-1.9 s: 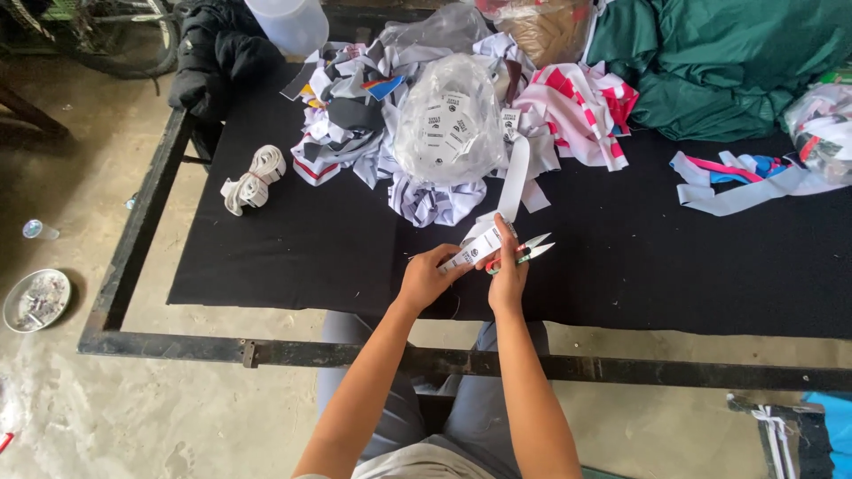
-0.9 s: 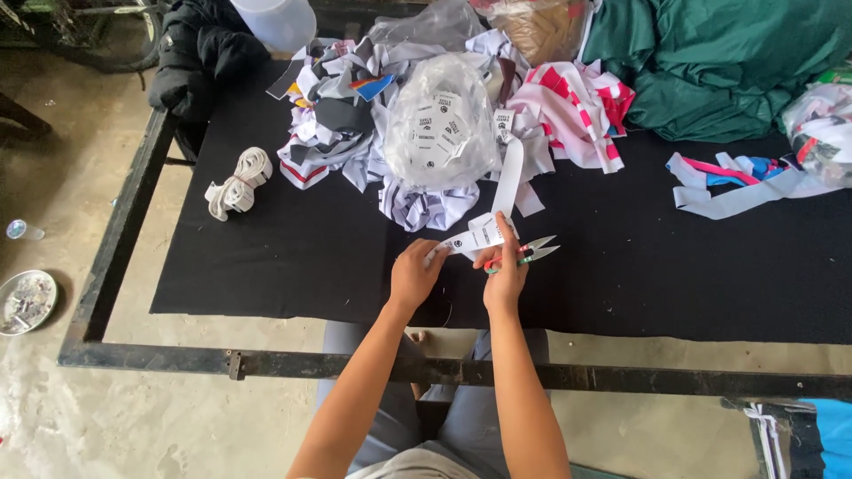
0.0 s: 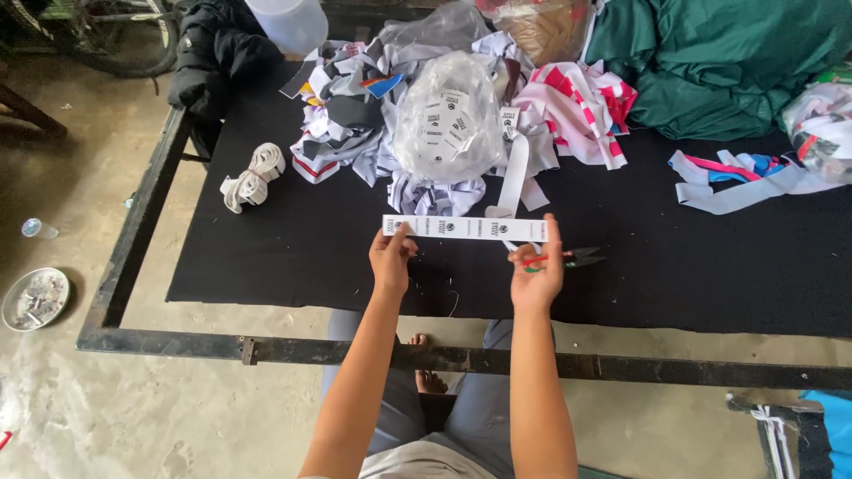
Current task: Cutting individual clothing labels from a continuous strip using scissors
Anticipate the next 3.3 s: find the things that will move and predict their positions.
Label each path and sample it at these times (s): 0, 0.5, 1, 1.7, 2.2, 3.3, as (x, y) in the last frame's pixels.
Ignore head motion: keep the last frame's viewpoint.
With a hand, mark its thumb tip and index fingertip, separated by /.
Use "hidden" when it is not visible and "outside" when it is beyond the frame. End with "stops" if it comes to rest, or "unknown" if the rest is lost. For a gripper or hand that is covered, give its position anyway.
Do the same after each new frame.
white printed label strip: (490, 229) (508, 229) (488, 224) (481, 222) (475, 220) (437, 235)
red and green thread snips: (564, 259) (577, 262) (528, 251) (546, 258) (502, 252) (464, 275)
left hand: (405, 224)/(401, 227) (372, 219)/(371, 214) (451, 249)/(441, 220) (389, 227)/(389, 214) (452, 251)/(442, 227) (435, 236)/(447, 233)
right hand: (557, 242)/(551, 220) (586, 245)/(575, 218) (507, 243)/(493, 218) (550, 239)/(538, 215) (486, 247)/(462, 229) (443, 283)/(443, 297)

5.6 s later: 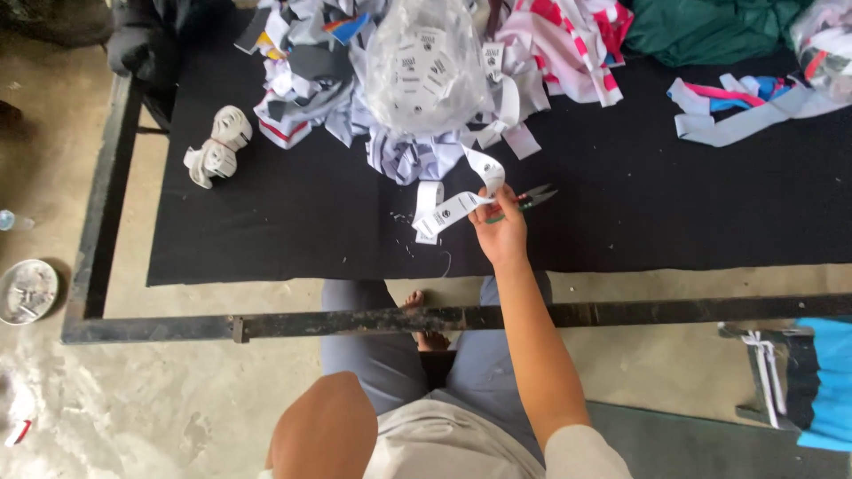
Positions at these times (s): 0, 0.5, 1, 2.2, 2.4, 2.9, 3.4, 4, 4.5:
red and green thread snips: (522, 202) (520, 205) (511, 192) (442, 208) (463, 209) (519, 211) (547, 209) (549, 208) (532, 207)
right hand: (499, 191)/(498, 190) (489, 194)/(490, 191) (477, 194)/(480, 193) (448, 217)/(441, 207) (445, 225)/(432, 204) (503, 200)/(509, 171) (533, 197)/(545, 172) (533, 197)/(537, 175) (511, 196)/(492, 187)

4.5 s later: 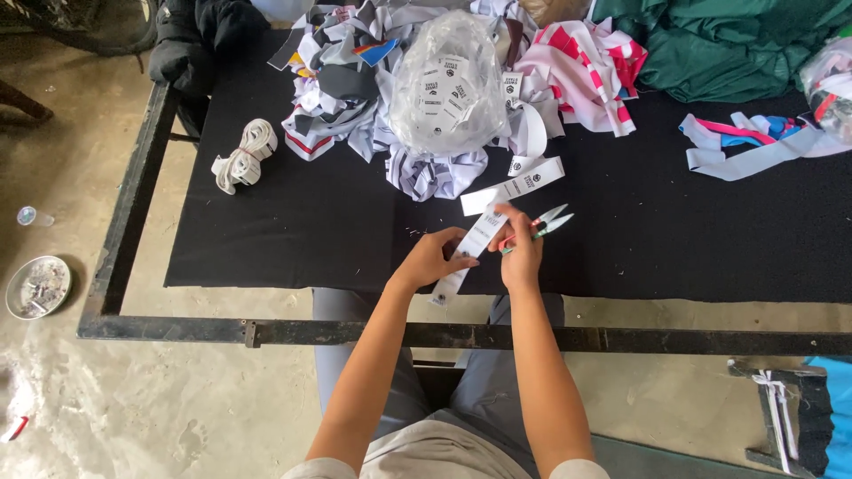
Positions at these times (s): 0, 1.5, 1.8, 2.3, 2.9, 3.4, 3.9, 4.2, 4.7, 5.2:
white printed label strip: (490, 216) (481, 191) stops
red and green thread snips: (539, 228) (495, 231) (497, 227) (483, 226) (477, 235) hidden hidden hidden hidden hidden
left hand: (475, 265)/(468, 239) (453, 224)/(450, 203) (445, 220)/(438, 198) (442, 225)/(440, 202) (454, 235)/(454, 208) (459, 241)/(461, 217) stops
right hand: (520, 216)/(501, 206) (477, 223)/(452, 219) (477, 225)/(468, 217) (474, 221)/(474, 219) (475, 223)/(477, 241) stops

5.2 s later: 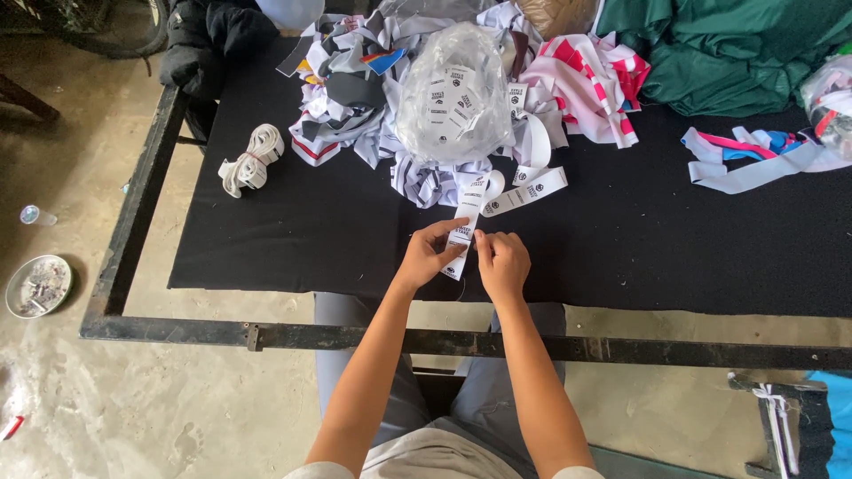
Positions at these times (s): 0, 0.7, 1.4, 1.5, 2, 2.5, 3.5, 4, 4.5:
red and green thread snips: hidden hidden hidden hidden hidden hidden (470, 238) (504, 235) hidden
right hand: (474, 233)/(479, 251) (475, 232)/(479, 251) (476, 232)/(482, 251) (476, 232)/(482, 251) (475, 232)/(480, 251) (471, 233)/(478, 250) (475, 232)/(479, 250) (500, 228)/(510, 226) (466, 241)/(467, 228)

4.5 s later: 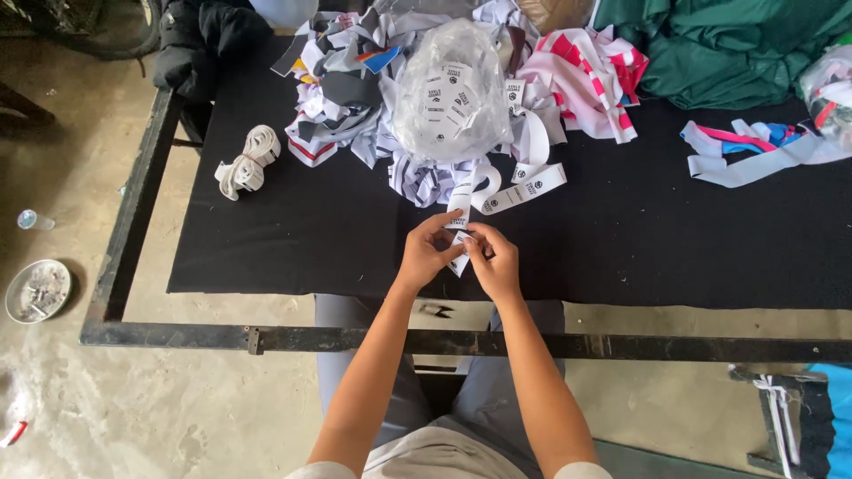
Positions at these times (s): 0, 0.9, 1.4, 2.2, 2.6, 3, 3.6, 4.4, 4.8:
white printed label strip: (486, 197) (482, 197) (486, 196) (489, 193) (476, 196) (463, 185) (484, 197) stops
single white clothing label: (461, 254) (478, 235) (481, 238) (503, 214) (479, 135) hidden hidden hidden hidden
left hand: (467, 248)/(459, 212) (456, 228)/(450, 208) (462, 235)/(458, 215) (462, 231)/(458, 214) (460, 229)/(457, 212) (462, 222)/(457, 207) (451, 222)/(453, 214) stops
right hand: (466, 239)/(467, 226) (497, 226)/(499, 219) (501, 227)/(503, 220) (516, 213)/(518, 205) (493, 134)/(493, 122) (483, 154)/(489, 141) (490, 227)/(491, 216) stops

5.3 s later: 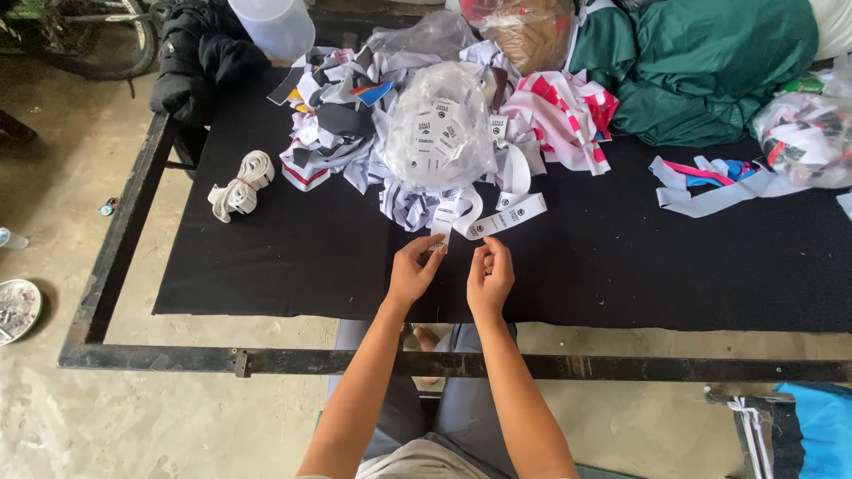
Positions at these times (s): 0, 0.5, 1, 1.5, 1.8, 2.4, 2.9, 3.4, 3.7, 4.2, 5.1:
right hand: (481, 250)/(484, 241) (479, 250)/(482, 242) (478, 250)/(480, 242) (478, 250)/(481, 241) (478, 250)/(482, 241) (478, 250)/(481, 242) (477, 251)/(480, 241) (475, 251)/(478, 242) (475, 251)/(479, 242) (476, 249)/(480, 241) (462, 255)/(462, 232)

